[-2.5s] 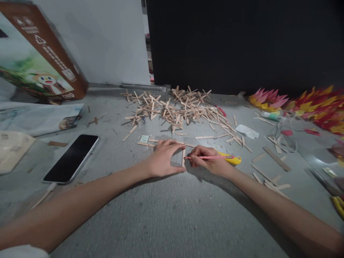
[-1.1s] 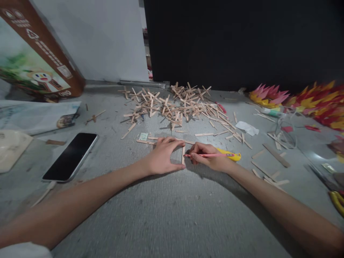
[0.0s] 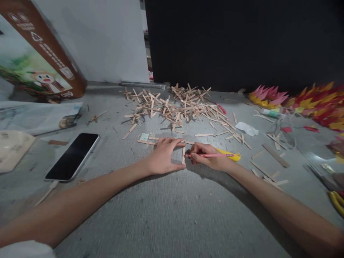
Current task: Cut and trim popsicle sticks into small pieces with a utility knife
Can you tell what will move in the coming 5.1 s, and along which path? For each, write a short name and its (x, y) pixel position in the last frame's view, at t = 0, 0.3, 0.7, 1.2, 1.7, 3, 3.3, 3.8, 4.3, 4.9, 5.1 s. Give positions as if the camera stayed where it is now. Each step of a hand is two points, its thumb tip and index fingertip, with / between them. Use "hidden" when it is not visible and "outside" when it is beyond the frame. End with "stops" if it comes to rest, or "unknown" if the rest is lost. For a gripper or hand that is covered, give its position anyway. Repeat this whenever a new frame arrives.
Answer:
pink pencil: (209, 156) (209, 156) (209, 156) (208, 156) (209, 156) (208, 156) (213, 153) (212, 164) stops
left hand: (186, 168)/(187, 143) (186, 168)/(187, 143) (186, 168)/(187, 143) (186, 168)/(186, 144) (186, 168)/(186, 144) (186, 169)/(186, 143) (186, 163)/(186, 155) (182, 157)/(179, 158) (182, 159)/(181, 160) stops

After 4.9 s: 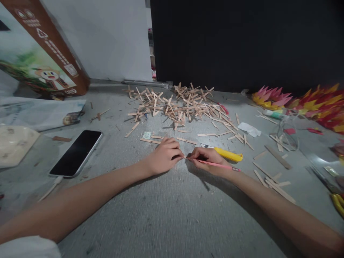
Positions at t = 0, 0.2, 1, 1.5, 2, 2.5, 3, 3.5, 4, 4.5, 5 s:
pink pencil: (212, 164) (213, 163) (212, 164) (212, 164) (213, 164) (213, 165) (213, 165) (212, 165) (220, 158) (217, 154) (216, 158)
wooden popsicle stick: (185, 158) (185, 158) (185, 158) (185, 158) (185, 158) (185, 158) (185, 158) (185, 158) (188, 161) (189, 167) (186, 167)
left hand: (184, 157)/(183, 159) (185, 157)/(184, 159) (184, 158)/(183, 159) (184, 157)/(182, 159) (185, 158)/(183, 159) (185, 158)/(183, 159) (184, 157)/(182, 159) (185, 157)/(183, 160) (184, 156)/(183, 158) (190, 168)/(184, 157) (194, 176)/(187, 160)
right hand: (192, 161)/(194, 163) (192, 160)/(195, 162) (192, 162)/(195, 163) (193, 162)/(195, 163) (192, 162)/(195, 163) (192, 162)/(196, 163) (192, 162)/(195, 163) (192, 162)/(196, 163) (201, 148)/(202, 149) (197, 152)/(194, 151) (196, 162)/(204, 162)

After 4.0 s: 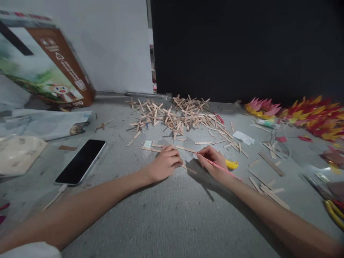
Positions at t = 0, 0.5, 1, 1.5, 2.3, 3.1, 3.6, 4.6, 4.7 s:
left hand: (183, 164)/(182, 166) (189, 176)/(183, 165) (193, 183)/(186, 168) (188, 178)/(189, 161) unknown
right hand: (198, 155)/(200, 157) (195, 160)/(193, 159) (194, 169)/(202, 170) (192, 172)/(193, 172) (191, 169)/(195, 173) (191, 168)/(194, 171) (190, 170)/(194, 172) (194, 162)/(196, 163) (193, 163)/(195, 164)

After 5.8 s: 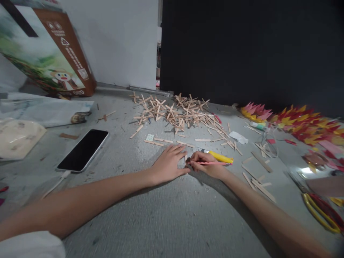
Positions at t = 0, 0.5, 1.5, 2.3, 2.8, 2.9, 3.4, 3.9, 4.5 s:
pink pencil: (209, 163) (209, 164) (216, 166) (205, 160) (205, 161) (204, 160) (208, 159) (204, 180) (204, 180)
wooden popsicle stick: (185, 161) (186, 162) (186, 164) (183, 167) (183, 168) (182, 167) (183, 168) (186, 161) (183, 156)
left hand: (190, 171)/(188, 154) (190, 172)/(188, 154) (185, 174)/(191, 161) (180, 176)/(187, 167) (180, 177)/(187, 166) (180, 177)/(187, 166) (182, 178)/(190, 164) (186, 170)/(186, 161) (181, 154)/(181, 156)
right hand: (191, 163)/(195, 167) (190, 163)/(194, 166) (208, 169)/(207, 170) (190, 166)/(192, 168) (190, 166)/(192, 168) (190, 167)/(192, 169) (194, 163)/(194, 164) (210, 161)/(205, 151) (211, 159)/(203, 152)

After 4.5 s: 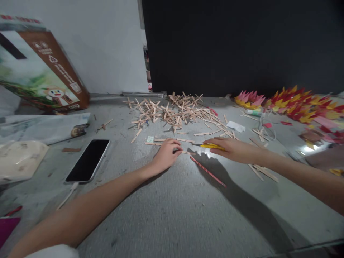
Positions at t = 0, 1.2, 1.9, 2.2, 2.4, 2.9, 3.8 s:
wooden popsicle stick: (184, 152) (185, 152) (185, 153) (185, 152) (183, 152) (181, 151) (185, 142)
yellow utility knife: (211, 146) (206, 150) (205, 149) (198, 147) (197, 146) (196, 147) (205, 153)
left hand: (182, 151)/(182, 152) (181, 151)/(184, 153) (182, 151)/(184, 153) (181, 151)/(183, 153) (175, 145)/(181, 140) (169, 143)/(172, 133) (191, 151)/(189, 140)
right hand: (211, 150)/(203, 145) (203, 151)/(197, 152) (202, 151)/(196, 152) (197, 147)/(208, 153) (198, 145)/(209, 149) (199, 147)/(205, 153) (208, 158)/(199, 149)

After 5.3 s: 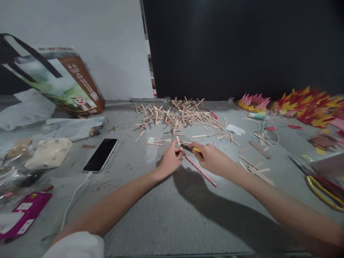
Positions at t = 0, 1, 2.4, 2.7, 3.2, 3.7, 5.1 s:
wooden popsicle stick: (179, 143) (182, 144) (182, 142) (183, 143) (183, 145) (183, 148) (180, 150)
left hand: (184, 151)/(182, 144) (185, 152)/(184, 145) (184, 152)/(186, 143) (185, 152)/(187, 143) (185, 153)/(187, 144) (185, 152)/(187, 138) (180, 149)/(179, 151)
right hand: (195, 152)/(189, 150) (198, 152)/(191, 149) (197, 155)/(191, 150) (198, 155)/(192, 150) (200, 157)/(192, 151) (198, 160)/(192, 152) (197, 148)/(189, 145)

